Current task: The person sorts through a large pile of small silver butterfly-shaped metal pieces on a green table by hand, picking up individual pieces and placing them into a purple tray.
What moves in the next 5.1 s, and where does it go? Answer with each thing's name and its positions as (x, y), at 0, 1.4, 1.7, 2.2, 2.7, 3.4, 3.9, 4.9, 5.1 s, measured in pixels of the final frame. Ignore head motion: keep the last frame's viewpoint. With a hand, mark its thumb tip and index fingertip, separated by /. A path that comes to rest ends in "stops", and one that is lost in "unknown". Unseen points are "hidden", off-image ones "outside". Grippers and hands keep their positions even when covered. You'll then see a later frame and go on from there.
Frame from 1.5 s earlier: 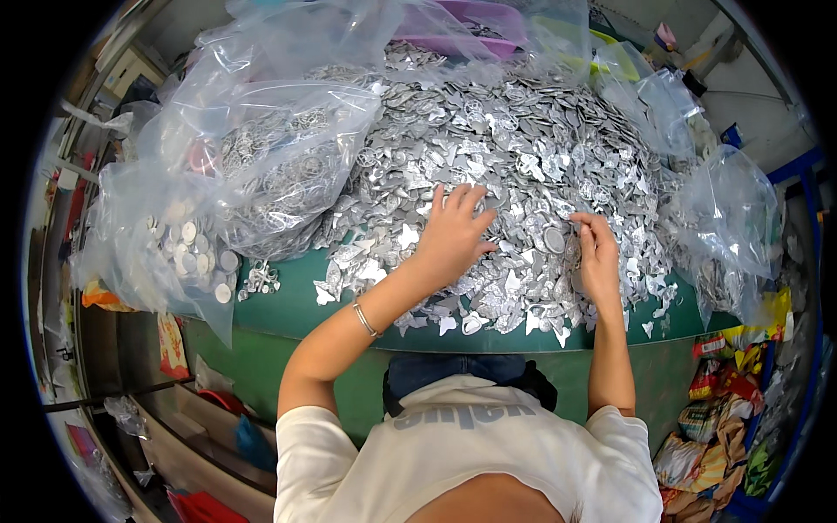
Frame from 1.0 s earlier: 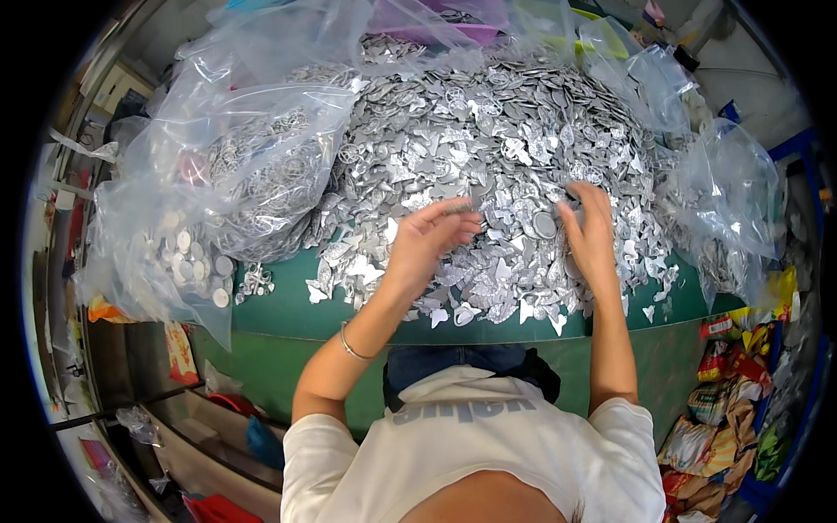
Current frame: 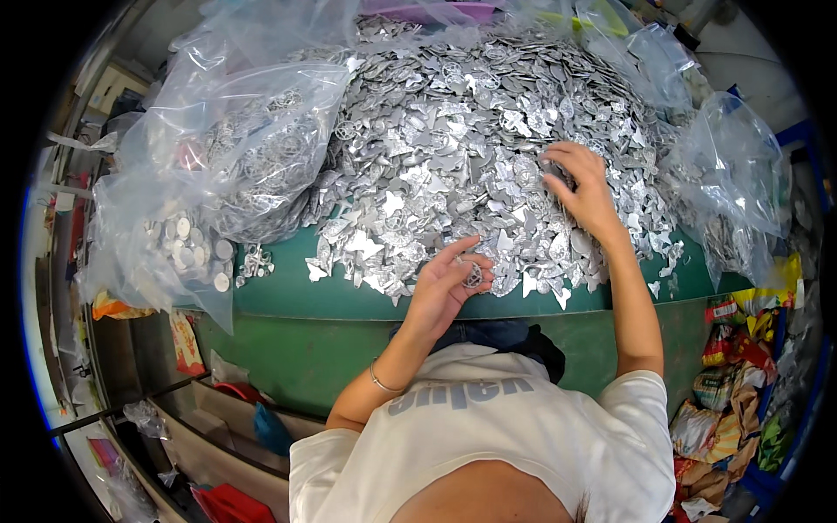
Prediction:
bunch of round openwork silver charms: (472, 275) (495, 300) (496, 301) (479, 297) (467, 205) (441, 206) (431, 206) hidden hidden
left hand: (469, 264)/(477, 239) (502, 276)/(521, 266) (498, 265)/(518, 274) (483, 263)/(492, 282) (462, 176)/(472, 165) (428, 163)/(453, 159) (437, 177)/(455, 165) (409, 75)/(406, 73) (407, 71)/(402, 73)
right hand: (547, 184)/(548, 159) (562, 196)/(567, 205) (540, 236)/(544, 225) (505, 219)/(501, 200) (470, 148)/(464, 134) (447, 156)/(451, 143) (467, 90)/(470, 74) (516, 79)/(503, 73) (513, 71)/(506, 68)

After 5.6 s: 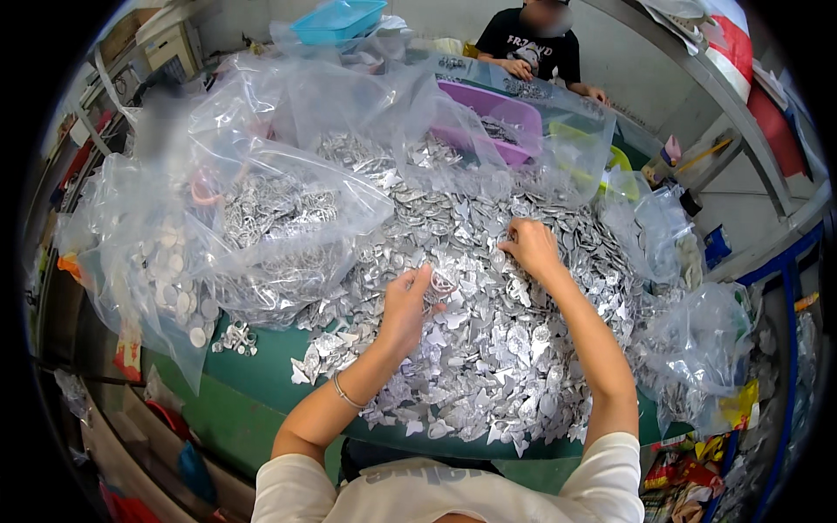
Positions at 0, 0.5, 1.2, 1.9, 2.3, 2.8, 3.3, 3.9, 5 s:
bunch of round openwork silver charms: (439, 284) (448, 322) (456, 348) (452, 332) (447, 329) (450, 325) (431, 308) (431, 314) (447, 323)
left hand: (428, 265)/(436, 277) (452, 291)/(464, 287) (460, 314)/(476, 319) (429, 296)/(464, 297) (419, 296)/(458, 298) (441, 299)/(452, 284) (407, 284)/(438, 274) (410, 283)/(441, 274) (452, 308)/(461, 296)
right hand: (502, 247)/(517, 238) (530, 265)/(524, 264) (494, 274)/(493, 263) (461, 300)/(455, 288) (461, 221)/(464, 219) (443, 209)/(443, 205) (444, 274)/(438, 267) (455, 225)/(452, 216) (400, 229)/(409, 216)

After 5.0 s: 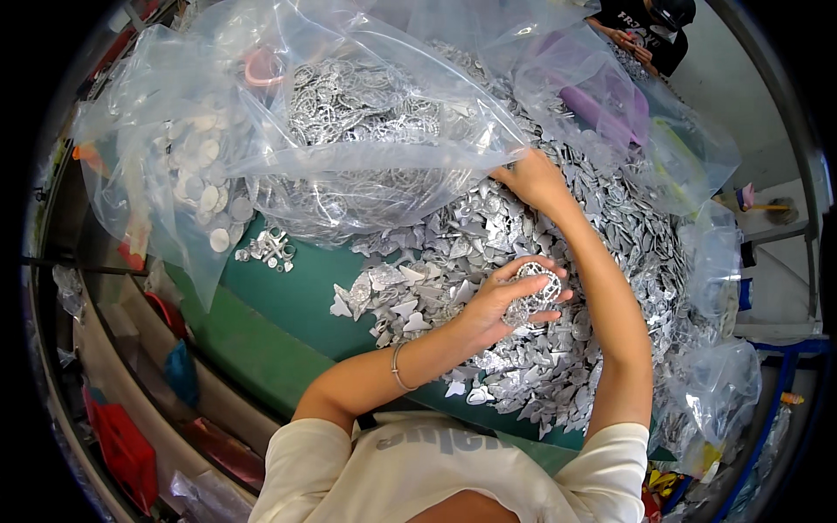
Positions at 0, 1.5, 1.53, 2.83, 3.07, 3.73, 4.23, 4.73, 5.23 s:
bunch of round openwork silver charms: (531, 292) (525, 288) (525, 288) (524, 292) (526, 288) (528, 280) (522, 277) (535, 300) (549, 314)
left hand: (544, 278)/(553, 267) (523, 256)/(544, 258) (521, 255)/(543, 258) (523, 262)/(541, 260) (529, 261)/(545, 257) (533, 253)/(547, 245) (525, 250)/(538, 244) (544, 263)/(564, 270) (559, 285)/(573, 282)
right hand: (495, 167)/(507, 156) (654, 205)/(644, 195) (656, 200)/(647, 192) (615, 197)/(614, 192) (609, 201)/(623, 187) (623, 191)/(626, 189) (600, 184)/(613, 183) (589, 285)/(588, 289) (588, 289)/(589, 272)

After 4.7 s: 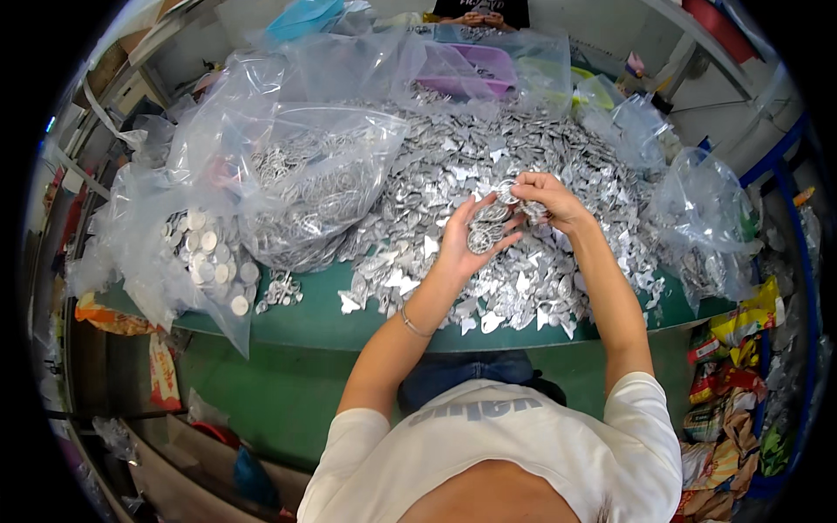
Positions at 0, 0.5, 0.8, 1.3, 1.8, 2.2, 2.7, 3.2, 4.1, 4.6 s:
bunch of round openwork silver charms: (487, 228) (504, 231) (502, 227) (498, 218) (247, 144) hidden hidden hidden hidden hidden
left hand: (473, 195)/(495, 196) (493, 203)/(505, 198) (488, 198)/(504, 195) (470, 197)/(484, 195) (217, 124)/(224, 121) (284, 132)/(283, 116) (425, 272)/(439, 254) (400, 241)/(400, 229) (409, 261)/(403, 247) (489, 257)/(498, 241)
right hand: (513, 189)/(518, 194) (514, 192)/(508, 182) (500, 201)/(498, 189) (492, 235)/(520, 182) (503, 215)/(524, 178) (496, 222)/(492, 207) (485, 256)/(488, 254) (487, 256)/(475, 241) (518, 241)/(523, 228) (552, 239)/(563, 239)

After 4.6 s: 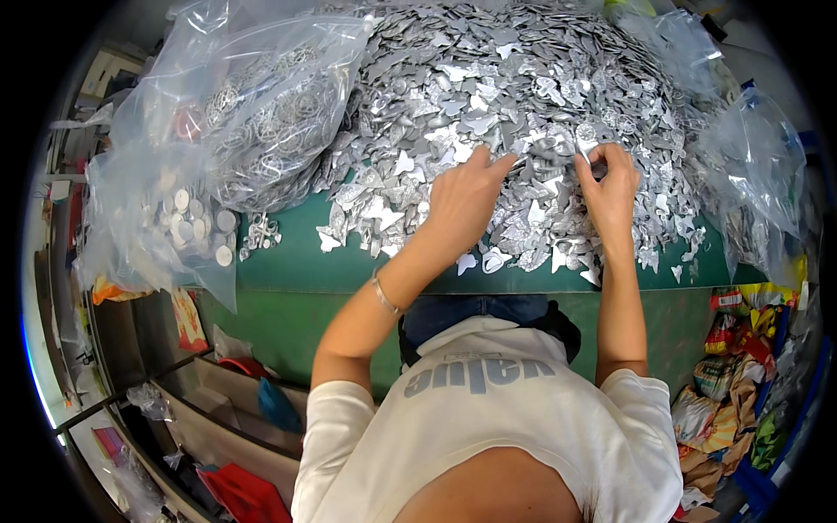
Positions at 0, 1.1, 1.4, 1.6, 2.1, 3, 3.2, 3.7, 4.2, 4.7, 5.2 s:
small bunch of round openwork silver charms: hidden (569, 234) (558, 197) (574, 216) (561, 228) (538, 249) (525, 243) (506, 225) (500, 256) (496, 262) (519, 261)
handful of flat silver metal pieces: hidden hidden hidden hidden hidden hidden hidden hidden hidden (670, 208) (592, 141)
left hand: (496, 179)/(508, 160) (589, 190)/(594, 192) (578, 199)/(586, 202) (593, 218)/(598, 222) (570, 225)/(580, 224) (556, 252)/(560, 225) (547, 241)/(548, 215) (529, 220)/(528, 193) (520, 252)/(526, 234) (513, 262)/(525, 250) (534, 259)/(541, 242)
right hand: (578, 162)/(592, 163) (563, 242)/(584, 207) (655, 229)/(664, 218) (670, 222)/(676, 206) (667, 245)/(675, 232) (621, 163)/(628, 158) (663, 150)/(660, 153) (627, 206)/(628, 192) (639, 200)/(647, 192) (668, 192)/(660, 195) (573, 143)/(567, 130)

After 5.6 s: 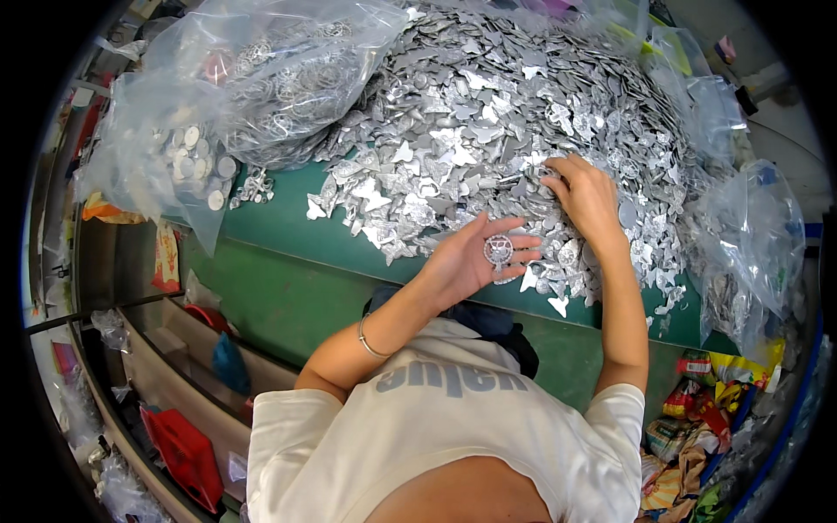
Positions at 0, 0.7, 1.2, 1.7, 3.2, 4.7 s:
small bunch of round openwork silver charms: (498, 250) (472, 249) (433, 206) hidden hidden hidden
handful of flat silver metal pieces: (578, 212) (552, 271) (597, 239) (591, 238) (618, 10) hidden
left hand: (487, 210)/(525, 223) (479, 226)/(493, 219) (402, 186)/(445, 164) (226, 19)/(207, 16) (376, 241)/(384, 233) (490, 222)/(514, 221)
right hand: (546, 180)/(552, 165) (549, 267)/(553, 263) (613, 207)/(602, 215) (597, 207)/(587, 205) outside (519, 259)/(523, 234)

